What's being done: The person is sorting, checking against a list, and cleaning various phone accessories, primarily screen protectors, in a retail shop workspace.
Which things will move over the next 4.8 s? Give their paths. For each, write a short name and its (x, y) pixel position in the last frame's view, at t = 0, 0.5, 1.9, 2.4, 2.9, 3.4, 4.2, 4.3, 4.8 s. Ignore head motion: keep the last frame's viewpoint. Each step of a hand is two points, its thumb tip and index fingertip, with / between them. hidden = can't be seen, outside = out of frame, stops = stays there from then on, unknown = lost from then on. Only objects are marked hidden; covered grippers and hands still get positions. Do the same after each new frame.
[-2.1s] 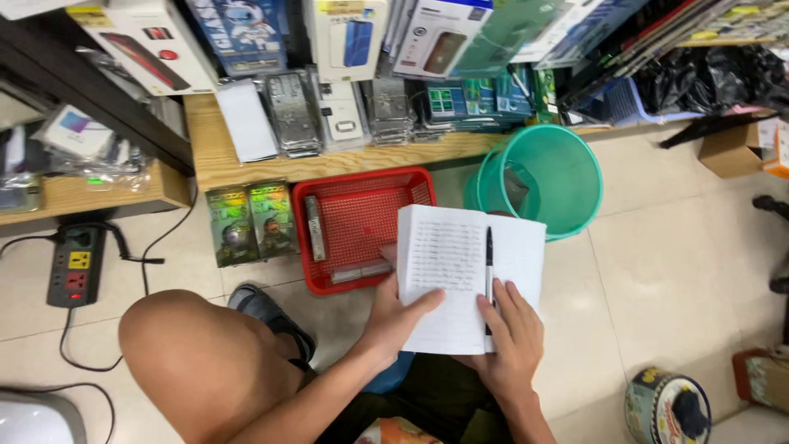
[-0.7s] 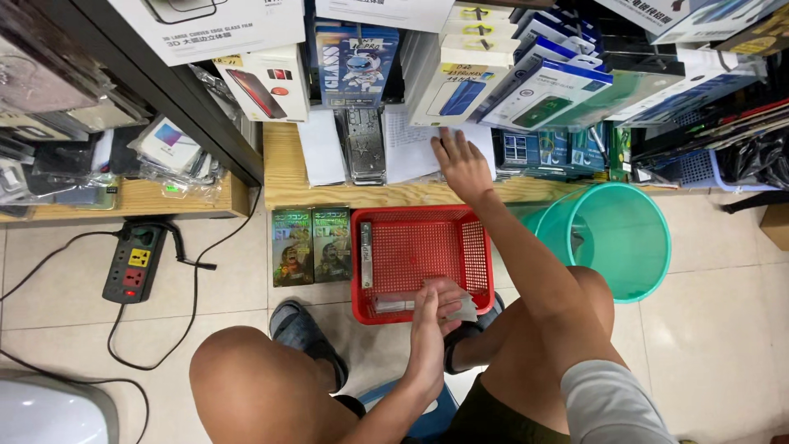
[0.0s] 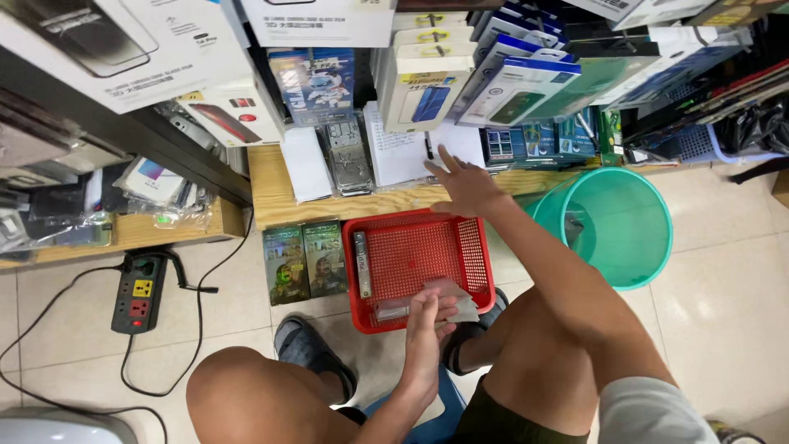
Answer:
green plastic bucket: (604, 229) (603, 225) (589, 264) stops
gray cleaning cloth: (573, 227) (573, 227) (534, 258) (514, 283) (537, 262) (533, 259) (524, 272) (532, 268) (541, 264)
left hand: (430, 296)/(440, 293) (453, 304)/(459, 305) (520, 252)/(508, 253) (503, 264)/(489, 276) (523, 252)/(510, 262) (516, 250)/(505, 256) (528, 268)/(510, 276) (539, 262)/(522, 271) (542, 256)/(531, 267)
right hand: (431, 210)/(424, 161) (560, 272)/(568, 266) (529, 262)/(529, 261) (532, 253)/(519, 262) (541, 249)/(539, 269) (540, 244)/(537, 262) (527, 265)/(523, 262) (532, 253)/(523, 265) (554, 237)/(546, 252)

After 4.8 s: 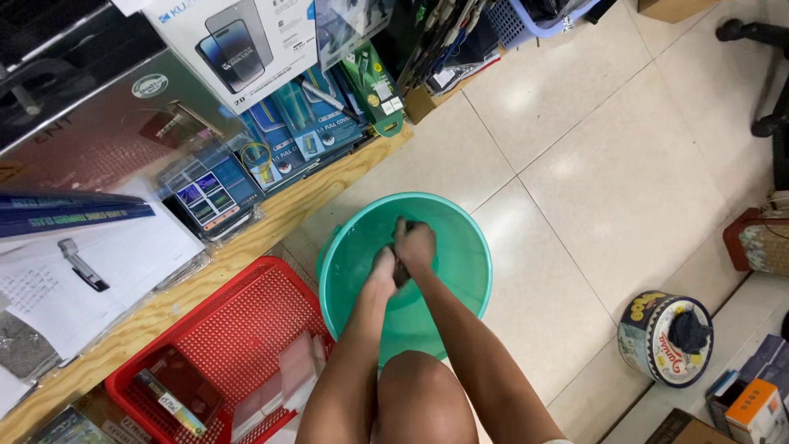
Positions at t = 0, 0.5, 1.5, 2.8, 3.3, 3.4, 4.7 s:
gray cleaning cloth: (401, 257) (398, 263) (383, 261) (382, 255) (383, 246) (384, 247) (416, 263)
left hand: (401, 242)/(401, 252) (390, 244)/(395, 254) (363, 251)/(373, 262) (374, 260)/(367, 260) (380, 255)/(368, 236) (381, 255)/(372, 238) (420, 269)/(423, 259)
right hand: (401, 218)/(402, 238) (400, 222)/(401, 237) (381, 248)/(385, 268) (387, 255)/(390, 264) (383, 251)/(384, 248) (378, 249)/(377, 247) (411, 265)/(427, 272)

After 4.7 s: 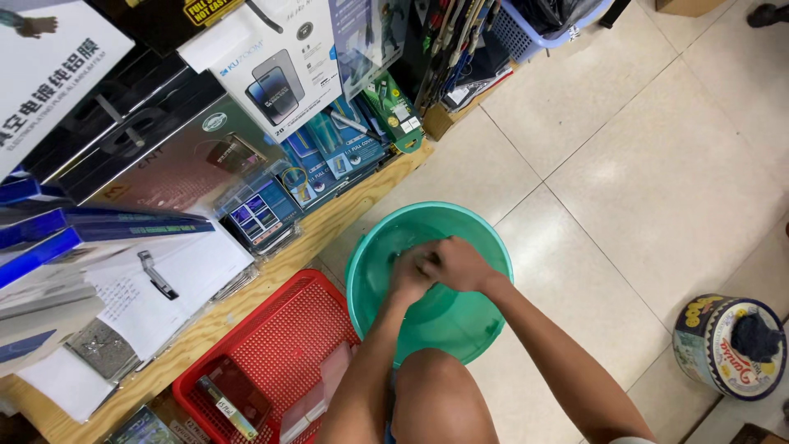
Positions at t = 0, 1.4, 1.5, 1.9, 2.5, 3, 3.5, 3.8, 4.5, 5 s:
gray cleaning cloth: (430, 261) (410, 261) (410, 264) (412, 274) (413, 274) (413, 273) (419, 272) (410, 270) (428, 293) (417, 275)
left hand: (435, 268)/(438, 259) (391, 248)/(396, 265) (383, 241)/(401, 245) (407, 230)/(413, 225) (394, 233)/(405, 230) (392, 222)/(408, 223) (414, 227)/(426, 223) (377, 240)/(389, 232) (419, 271)/(420, 275) (403, 273)/(404, 277)
right hand: (423, 262)/(438, 268) (420, 273)/(423, 253) (420, 277)/(421, 255) (420, 262)/(419, 256) (412, 287)/(423, 290) (393, 301)/(412, 271) (408, 282)/(419, 293) (413, 280)/(415, 278) (422, 298)/(431, 302) (412, 286)/(428, 283)

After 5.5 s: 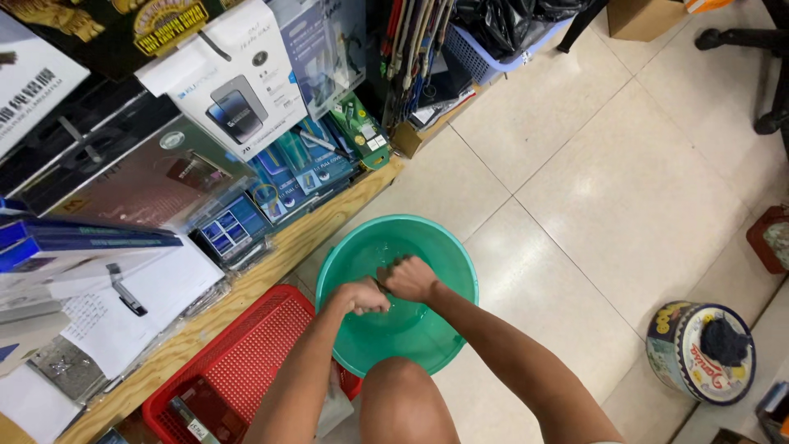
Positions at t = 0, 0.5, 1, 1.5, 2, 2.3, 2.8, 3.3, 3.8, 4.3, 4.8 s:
green plastic bucket: (397, 294) (397, 294) (397, 294) (397, 294) (397, 294) (397, 294) (388, 289) (383, 282) (365, 301) stops
gray cleaning cloth: (382, 282) (392, 285) (401, 295) (395, 272) (388, 271) (385, 281) (409, 335) (388, 316) (409, 283) (326, 282) outside
left hand: (383, 307)/(379, 306) (370, 296)/(390, 265) (393, 279)/(399, 282) (381, 265)/(383, 271) (385, 287)/(383, 286) (385, 302)/(379, 293) (361, 384)/(360, 359) outside outside outside outside
right hand: (388, 282)/(397, 284) (387, 293)/(400, 293) (388, 320)/(406, 313) (393, 281)/(404, 278) (395, 275)/(401, 275) (392, 279)/(395, 277) (419, 343)/(410, 322) (387, 324)/(393, 304) (405, 288)/(416, 264) (321, 286)/(326, 274) outside

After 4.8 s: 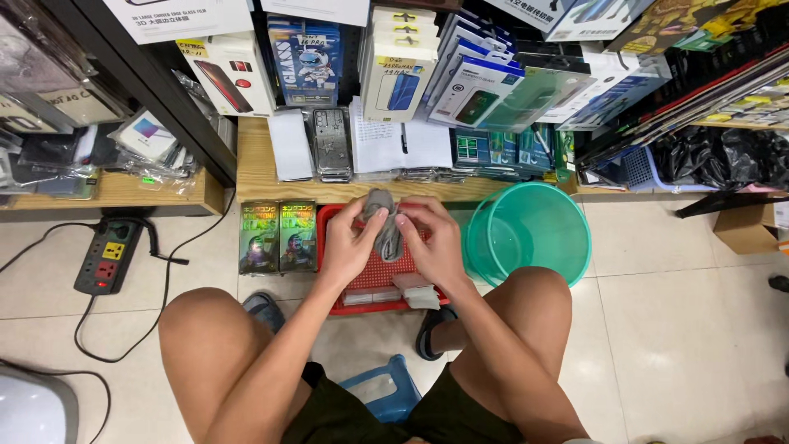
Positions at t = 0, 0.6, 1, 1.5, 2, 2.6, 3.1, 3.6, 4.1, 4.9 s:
gray cleaning cloth: (383, 222) (416, 222) (418, 243) (362, 219) (382, 204) (390, 198) (380, 202) (375, 197) (375, 208) (388, 220)
left hand: (384, 212)/(384, 195) (387, 248)/(373, 211) (404, 267)/(406, 265) (352, 216)/(358, 201) (324, 202)/(338, 218) (312, 205)/(314, 199) (304, 184)/(312, 197) (305, 185)/(301, 186) (288, 174)/(293, 174) (396, 224)/(386, 199)
right hand: (397, 216)/(394, 213) (439, 192)/(432, 197) (446, 181)/(438, 168) (398, 217)/(397, 219) (425, 215)/(435, 172) (465, 183)/(460, 182) (456, 190)/(454, 176) (447, 199)/(450, 180) (461, 186)/(463, 186) (401, 206)/(390, 198)

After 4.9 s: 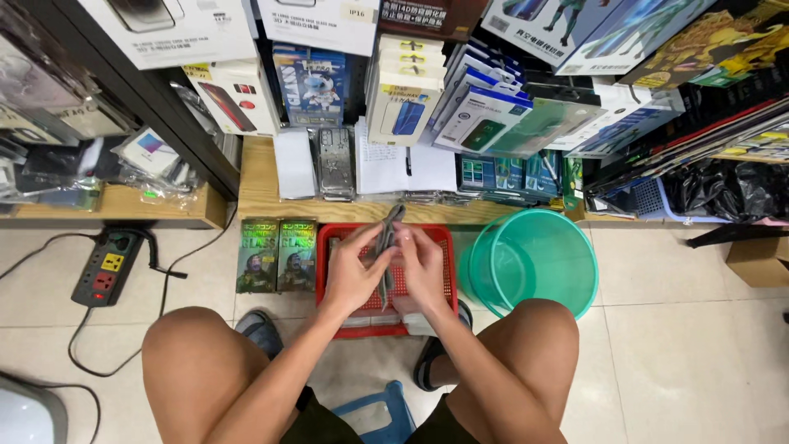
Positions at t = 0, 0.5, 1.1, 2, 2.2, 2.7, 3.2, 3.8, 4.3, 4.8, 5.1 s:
gray cleaning cloth: (387, 244) (367, 242) (409, 233) (389, 229) (371, 220) (411, 216) (471, 210) (451, 228) (456, 221) (433, 221) (371, 257)
dark labeled pack of screen protectors: (333, 250) (333, 250) (333, 250) (333, 250) (333, 250) (333, 250) (333, 250) (349, 247) (381, 256) (369, 236) (313, 234)
left hand: (395, 250)/(386, 224) (360, 229)/(357, 214) (384, 233)/(373, 205) (359, 212)/(351, 183) (369, 220)/(357, 183) (417, 264)/(428, 231) (376, 273)/(360, 258) (343, 285)/(326, 268) (361, 287)/(340, 272) (354, 257)/(325, 224) (332, 216)/(357, 209)
right hand: (402, 230)/(390, 221) (400, 227)/(417, 192) (437, 208)/(435, 212) (428, 214)/(424, 215) (416, 216)/(407, 211) (435, 218)/(410, 219) (497, 199)/(473, 199) (472, 217)/(470, 225) (477, 210)/(472, 221) (448, 237)/(450, 227) (358, 301)/(351, 241)

